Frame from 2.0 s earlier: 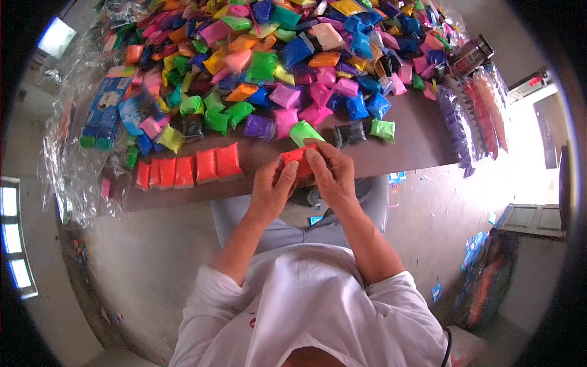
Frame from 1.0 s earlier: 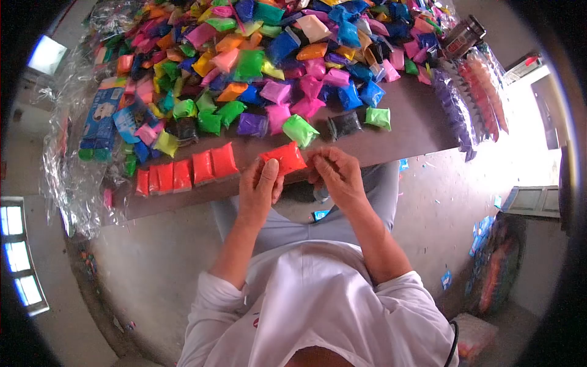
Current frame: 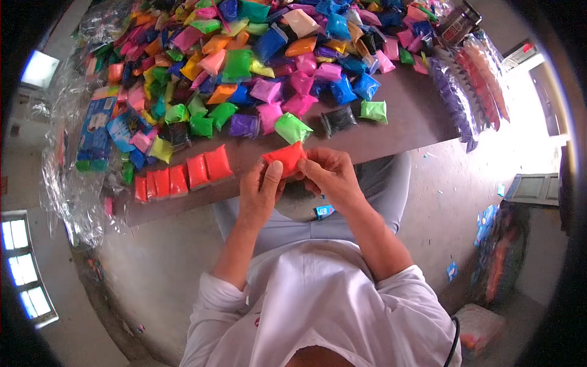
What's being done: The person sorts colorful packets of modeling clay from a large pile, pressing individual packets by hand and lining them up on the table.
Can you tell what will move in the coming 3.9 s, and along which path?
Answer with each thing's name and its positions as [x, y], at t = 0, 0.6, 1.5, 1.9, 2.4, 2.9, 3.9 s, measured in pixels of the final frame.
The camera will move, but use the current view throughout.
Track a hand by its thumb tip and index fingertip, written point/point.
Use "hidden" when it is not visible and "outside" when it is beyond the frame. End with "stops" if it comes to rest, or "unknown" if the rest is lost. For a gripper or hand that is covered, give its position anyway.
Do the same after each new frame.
right hand: [308, 167]/[296, 163] [304, 170]/[297, 162] [304, 173]/[298, 150] [301, 173]/[297, 149] [303, 172]/[300, 151] [310, 162]/[295, 159] [303, 175]/[293, 159]

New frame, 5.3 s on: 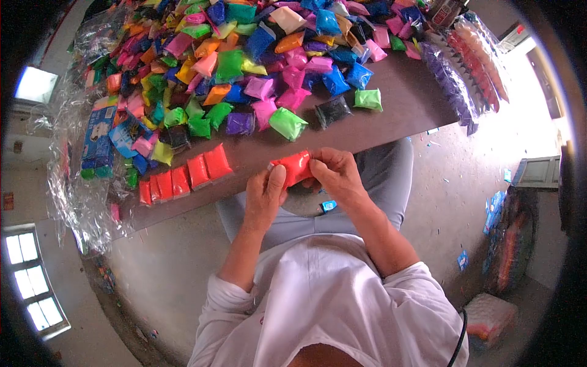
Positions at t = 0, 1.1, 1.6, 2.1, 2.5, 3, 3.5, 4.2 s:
red clay packet: [293, 169] [297, 180] [300, 179] [307, 191] [299, 189] [296, 182] [273, 172] [276, 171]
left hand: [279, 164]/[285, 183] [294, 184]/[295, 183] [290, 182]/[291, 185] [301, 188]/[295, 197] [286, 184]/[287, 201] [283, 178]/[285, 197] [256, 166]/[268, 184] [261, 168]/[271, 180]
right hand: [312, 163]/[300, 159] [300, 178]/[297, 171] [298, 176]/[296, 166] [308, 175]/[301, 175] [316, 167]/[316, 166] [316, 169]/[317, 184] [309, 185]/[310, 191] [303, 172]/[292, 167]

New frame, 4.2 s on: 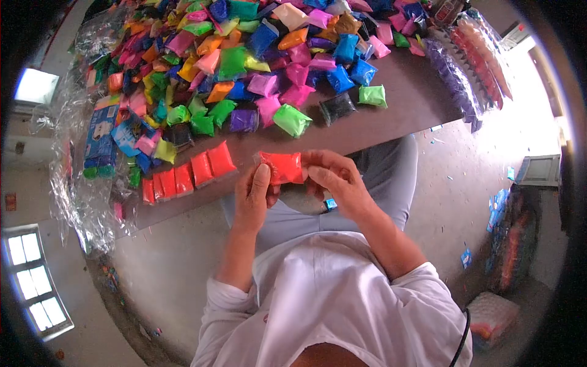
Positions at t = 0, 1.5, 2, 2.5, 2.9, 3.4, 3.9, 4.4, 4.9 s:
red clay packet: [281, 168] [300, 171] [301, 165] [297, 172] [304, 174] [301, 171] [304, 176] [292, 169] [297, 170]
left hand: [265, 165]/[276, 177] [279, 166]/[293, 180] [286, 164]/[292, 176] [296, 175]/[299, 181] [293, 170]/[298, 180] [295, 174]/[298, 175] [277, 185]/[292, 176] [281, 166]/[288, 179] [287, 171]/[291, 179]
right hand: [308, 169]/[296, 164] [315, 183]/[310, 164] [312, 169]/[304, 169] [306, 173]/[301, 162] [344, 148]/[333, 158] [318, 162]/[306, 171] [323, 176]/[316, 168] [305, 174]/[300, 165] [301, 164]/[300, 167]

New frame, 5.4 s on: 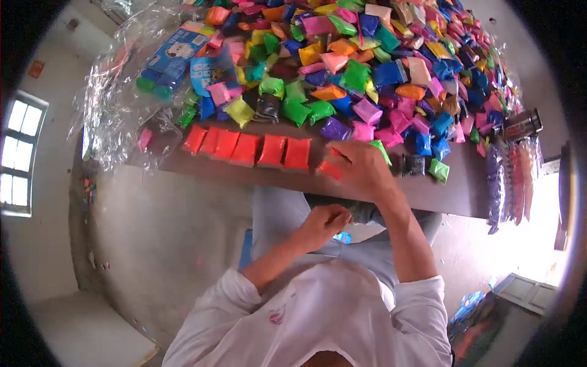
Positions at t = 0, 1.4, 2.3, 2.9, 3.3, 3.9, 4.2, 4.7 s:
red clay packet: [333, 165] [321, 156] stops
heap of multicolored clay packets: [367, 57] [367, 57] [393, 50] [371, 61] [382, 54] [380, 41] [377, 38] [382, 42]
left hand: [348, 216]/[346, 223] [382, 188]/[377, 197] [382, 187]/[376, 193] [367, 207]/[361, 212] [386, 212]/[384, 200] [375, 189]/[366, 197] [376, 189]/[366, 198] [385, 190]/[374, 197]
right hand: [333, 167]/[334, 153] [483, 151]/[480, 146] [501, 113]/[491, 96] [485, 54]/[474, 42] [458, 11]/[446, 11] [418, 9]/[424, 6] [405, 22]/[413, 13] [407, 62]/[425, 32]

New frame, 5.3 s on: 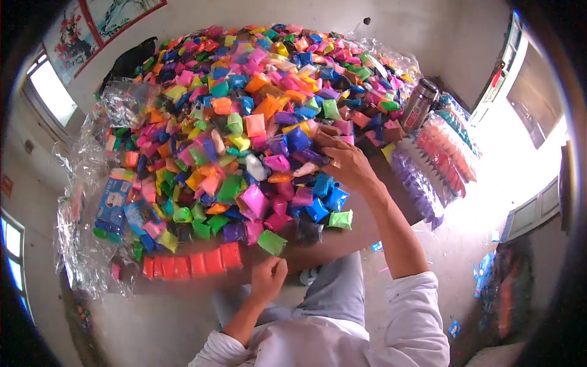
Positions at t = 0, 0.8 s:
heap of multicolored clay packets: [257, 130] [236, 126]
right hand: [324, 169]/[322, 150] [270, 65]/[269, 63]

